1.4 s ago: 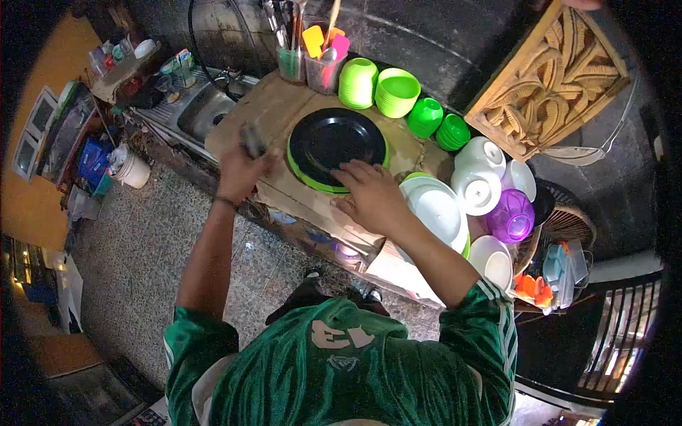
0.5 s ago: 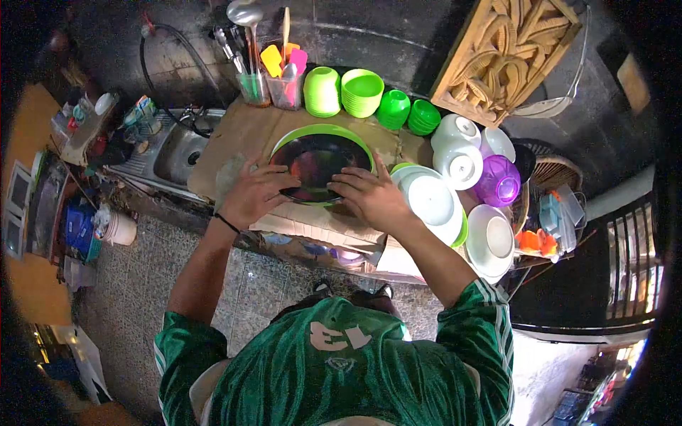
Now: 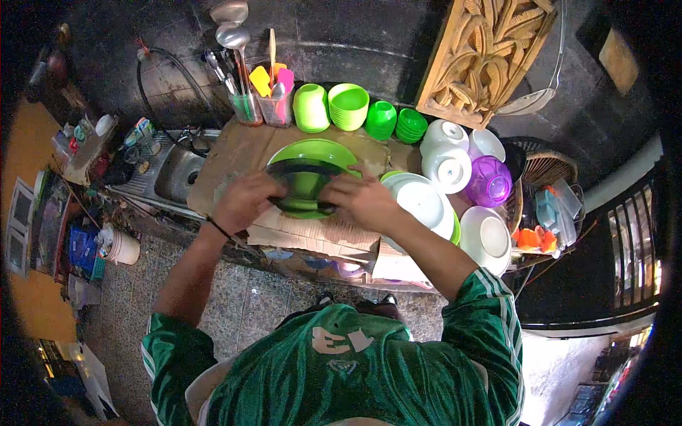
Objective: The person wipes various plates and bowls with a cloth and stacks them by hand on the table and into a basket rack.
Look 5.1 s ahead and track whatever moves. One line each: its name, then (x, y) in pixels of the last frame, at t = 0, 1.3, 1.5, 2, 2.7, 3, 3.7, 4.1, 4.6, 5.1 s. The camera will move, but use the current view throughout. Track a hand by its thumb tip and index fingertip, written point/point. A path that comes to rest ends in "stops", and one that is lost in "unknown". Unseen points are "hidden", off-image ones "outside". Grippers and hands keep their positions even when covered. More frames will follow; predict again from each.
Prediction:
black plate: (307, 183) (548, 204) (533, 201) stops
left hand: (276, 204)/(280, 193) (540, 202)/(542, 204) (535, 202)/(537, 205) (519, 195)/(519, 198) (427, 204)/(434, 202) (321, 215)/(311, 196) (296, 216)/(299, 199) (383, 227)/(376, 200) (394, 225)/(393, 206) (399, 231)/(395, 203)
right hand: (336, 217)/(327, 199) (556, 224)/(555, 221) (544, 216)/(541, 215) (540, 209)/(543, 210) (526, 206)/(527, 202) (536, 179)/(537, 176) (426, 219)/(427, 212) (446, 224)/(458, 213) (432, 230)/(453, 212) (429, 230)/(451, 213)

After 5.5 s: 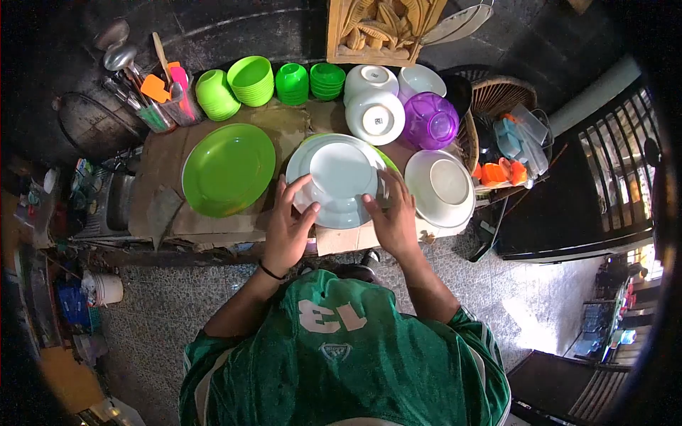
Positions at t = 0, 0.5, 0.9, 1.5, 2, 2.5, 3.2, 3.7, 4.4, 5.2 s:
cream deep plate: (440, 187) (440, 187) (440, 187) (445, 196) (516, 161) (484, 132) stops
green plastic plate: (229, 169) (229, 169) (229, 169) (229, 169) (229, 169) (229, 169) (229, 169) (229, 169) (229, 169) (214, 154)
left hand: (318, 208)/(309, 178) (311, 201)/(300, 173) (320, 206)/(317, 183) (438, 203)/(444, 196) (469, 187)/(471, 190) (467, 178)/(469, 180) (460, 172)/(462, 174) (438, 174)/(441, 174) (297, 194)/(300, 189) (205, 192)/(205, 173)
right hand: (365, 198)/(388, 172) (435, 192)/(440, 185) (479, 198)/(484, 201) (480, 211)/(478, 212) (538, 187)/(531, 184) (510, 143)/(507, 145) (501, 142)/(503, 146) (474, 137)/(487, 125) (488, 139)/(489, 140) (400, 188)/(400, 193)

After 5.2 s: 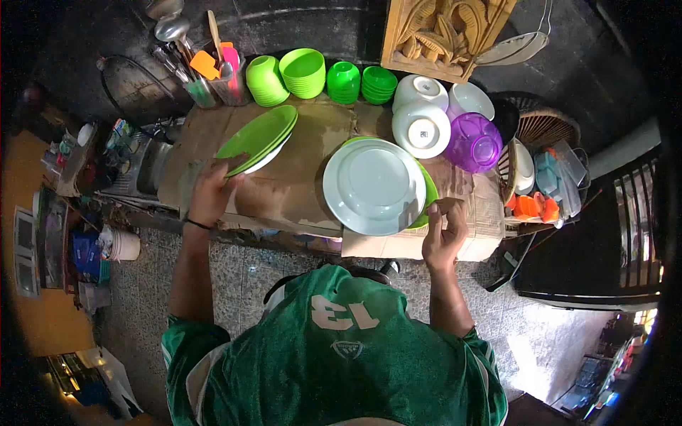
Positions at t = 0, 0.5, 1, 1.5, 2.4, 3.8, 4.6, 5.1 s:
white deep plate: (374, 186) (374, 186) (374, 187) (373, 185) (398, 172) (550, 195) (500, 178) (391, 186)
green plastic plate: (256, 138) (265, 151) stops
left hand: (241, 175)/(244, 156) (258, 193)/(256, 170) (326, 209)/(321, 195) (350, 211)/(326, 177) (375, 236)/(324, 186) (526, 219)/(560, 210) (438, 206)/(439, 185) (378, 190)/(356, 161)
right hand: (434, 206)/(433, 211) (410, 208)/(419, 199) (410, 204)/(429, 189) (402, 208)/(421, 189) (415, 243)/(475, 186) (554, 218)/(565, 197) (496, 215)/(539, 157) (390, 223)/(378, 171)

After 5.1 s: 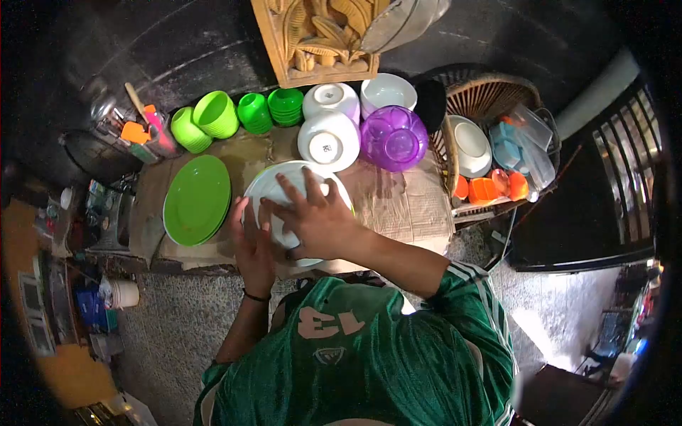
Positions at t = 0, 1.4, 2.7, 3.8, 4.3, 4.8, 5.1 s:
cream deep plate: (469, 146) (471, 146) (467, 142) (450, 142) (291, 198) (282, 207) (273, 201)
left hand: (266, 224)/(246, 201) (476, 117)/(473, 124) (467, 112)/(455, 109) (448, 153)/(443, 103) (264, 215)/(241, 186) (213, 241)/(204, 216) (197, 250)/(185, 221)
right hand: (296, 250)/(269, 204) (496, 156)/(504, 160) (489, 143)/(501, 151) (496, 163)/(501, 167) (309, 195)/(326, 161) (287, 202)/(301, 176) (278, 200)/(285, 176)

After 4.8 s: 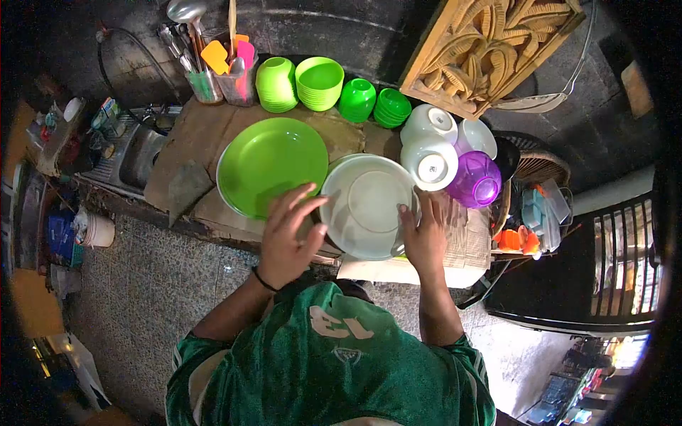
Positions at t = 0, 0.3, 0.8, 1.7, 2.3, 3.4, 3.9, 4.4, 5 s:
cream deep plate: (369, 207) (362, 197) stops
green plastic plate: (273, 167) (272, 168) (272, 175) (454, 172) (534, 210) (512, 199) stops
left hand: (323, 228)/(321, 196) (273, 228)/(273, 190) (267, 228)/(272, 215) (431, 181)/(414, 133) (534, 202)/(521, 180) (526, 194)/(517, 174) (469, 220)/(475, 214) (265, 227)/(275, 202) (261, 232)/(263, 222)
right hand: (403, 209)/(417, 189) (394, 204)/(406, 183) (330, 206)/(339, 175) (486, 221)/(510, 205) (540, 224)/(551, 224) (512, 211)/(520, 206) (537, 228)/(538, 227) (368, 229)/(369, 225) (352, 215)/(352, 211)

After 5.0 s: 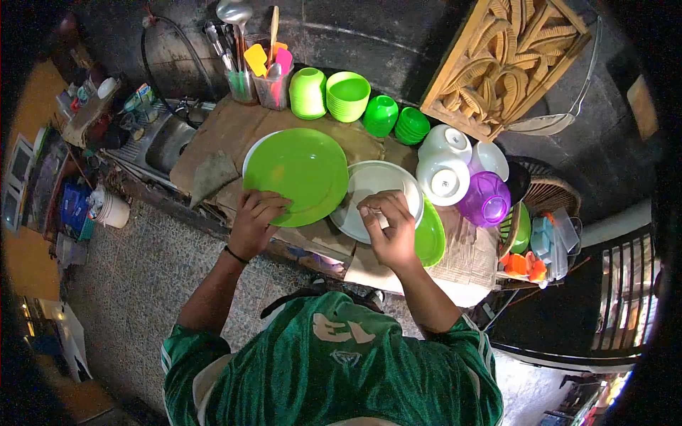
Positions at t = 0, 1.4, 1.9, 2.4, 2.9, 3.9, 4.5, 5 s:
green plastic plate: (295, 177) (540, 226) (520, 220) (516, 223) (517, 222) stops
green plastic plate: hidden (302, 168) (302, 168) (302, 168) (302, 168) (302, 168) (295, 175) (292, 179)
left hand: (278, 223)/(282, 213) (544, 221)/(536, 194) (529, 215)/(520, 195) (525, 218)/(513, 204) (532, 219)/(522, 207) (329, 189)/(326, 174) (281, 220)/(286, 207) (275, 221)/(280, 210)
right hand: (365, 211)/(366, 207) (545, 245)/(554, 242) (528, 236)/(536, 234) (524, 238)/(532, 235) (526, 232)/(534, 229) (559, 221)/(563, 221) (446, 231)/(446, 222) (380, 234)/(381, 229)

